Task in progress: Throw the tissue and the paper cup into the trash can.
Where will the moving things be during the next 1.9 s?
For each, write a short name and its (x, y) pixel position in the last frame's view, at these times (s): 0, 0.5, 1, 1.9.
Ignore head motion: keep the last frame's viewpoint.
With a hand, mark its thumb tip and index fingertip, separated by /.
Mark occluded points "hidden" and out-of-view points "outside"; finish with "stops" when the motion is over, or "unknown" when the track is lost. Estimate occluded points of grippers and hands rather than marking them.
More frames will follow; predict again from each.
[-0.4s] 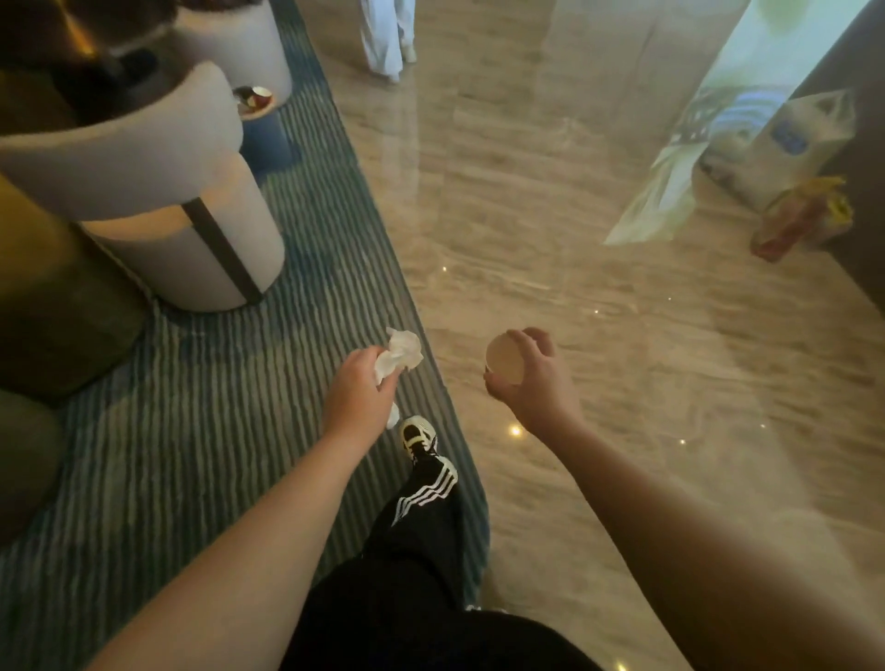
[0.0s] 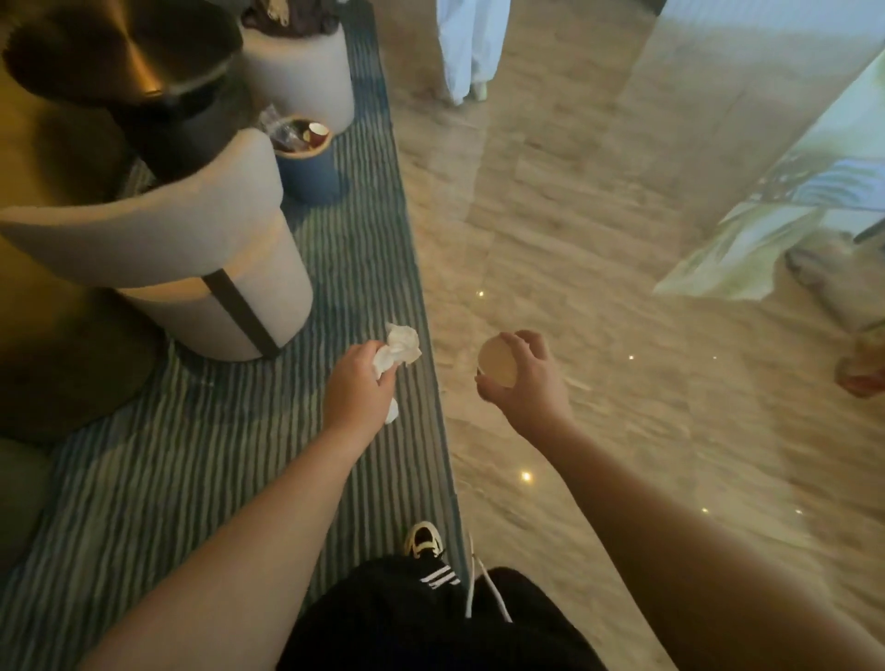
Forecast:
crumpled white tissue: (397, 351) (400, 167) (382, 68) (281, 24)
paper cup: (498, 361) (485, 160) (449, 58) outside
left hand: (392, 362)/(387, 359) (399, 175)/(395, 180) (383, 73)/(381, 74) (283, 24)/(278, 29)
right hand: (476, 373)/(502, 332) (472, 167)/(485, 143) (442, 63)/(443, 46) outside

